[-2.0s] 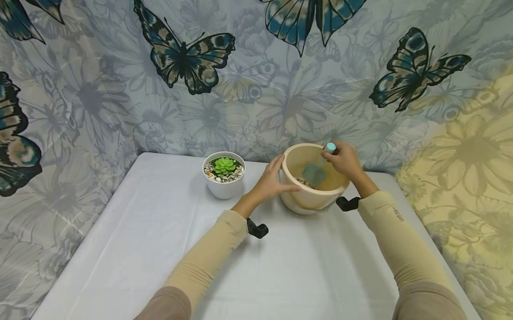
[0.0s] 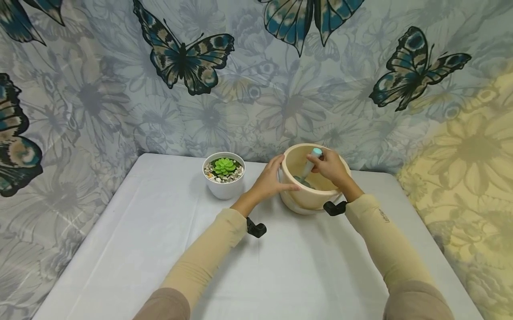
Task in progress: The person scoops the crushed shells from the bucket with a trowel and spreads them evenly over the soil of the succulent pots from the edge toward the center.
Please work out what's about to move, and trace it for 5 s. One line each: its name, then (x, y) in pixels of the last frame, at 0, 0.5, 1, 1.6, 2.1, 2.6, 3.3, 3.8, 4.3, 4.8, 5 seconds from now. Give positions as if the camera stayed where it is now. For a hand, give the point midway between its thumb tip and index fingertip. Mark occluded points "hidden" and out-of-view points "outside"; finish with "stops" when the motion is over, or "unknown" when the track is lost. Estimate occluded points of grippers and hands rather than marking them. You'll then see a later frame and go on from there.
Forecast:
light blue trowel: (309, 169) (309, 168) (309, 169) (308, 168) (310, 169) (315, 169) (322, 162) (327, 160) stops
right hand: (316, 157) (315, 159) (317, 156) (317, 157) (319, 156) (332, 151) (347, 146) (354, 144) stops

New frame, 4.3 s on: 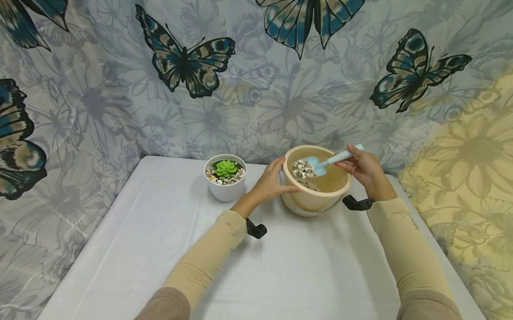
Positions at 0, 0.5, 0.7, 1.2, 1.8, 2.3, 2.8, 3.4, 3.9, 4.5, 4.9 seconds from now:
light blue trowel: (328, 162) (327, 161) (328, 161) (326, 158) (317, 154) (306, 148) (290, 145) (270, 147) (258, 149) (248, 152) (246, 154)
right hand: (356, 145) (355, 144) (355, 144) (354, 141) (348, 136) (335, 132) (318, 129) (297, 131) (285, 133) (274, 135) (268, 137)

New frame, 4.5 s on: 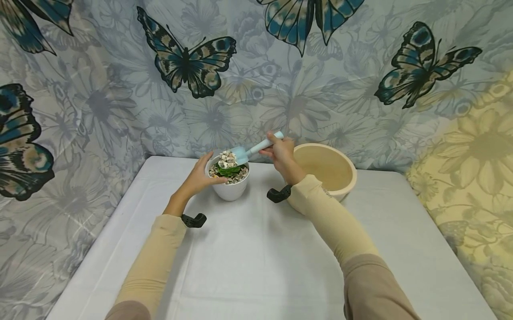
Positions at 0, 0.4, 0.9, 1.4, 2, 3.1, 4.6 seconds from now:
light blue trowel: (251, 151) (248, 153) (245, 152) (244, 152) (244, 152) (243, 153) (239, 152)
right hand: (276, 133) (270, 136) (265, 134) (261, 134) (261, 134) (260, 136) (255, 136)

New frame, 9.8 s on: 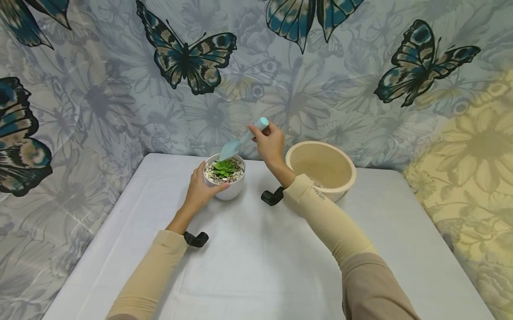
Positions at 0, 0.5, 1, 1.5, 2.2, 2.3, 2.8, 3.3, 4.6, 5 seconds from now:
light blue trowel: (242, 141) (254, 138) (273, 136) (301, 138) (328, 146) (327, 149) (320, 162) (308, 165) (325, 161) (329, 160)
left hand: (222, 171) (222, 171) (230, 163) (251, 160) (275, 166) (277, 167) (294, 172) (299, 170) stops
right hand: (258, 125) (274, 121) (296, 119) (329, 119) (353, 129) (351, 132) (334, 149) (317, 155) (352, 145) (357, 144)

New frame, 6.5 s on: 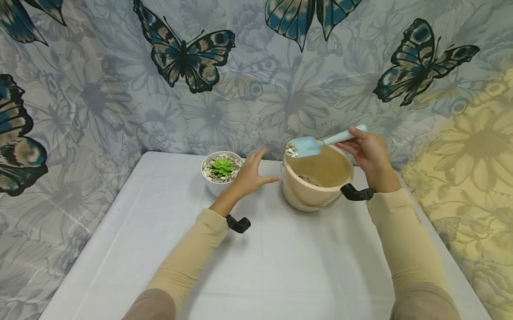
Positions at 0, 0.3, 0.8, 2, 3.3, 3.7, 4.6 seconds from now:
light blue trowel: (325, 142) (312, 139) (293, 138) (254, 143) (236, 148) (234, 148) (236, 142)
left hand: (281, 162) (269, 158) (252, 155) (219, 156) (219, 167) unknown
right hand: (357, 128) (345, 123) (325, 120) (280, 128) (254, 132) (249, 132) (250, 126)

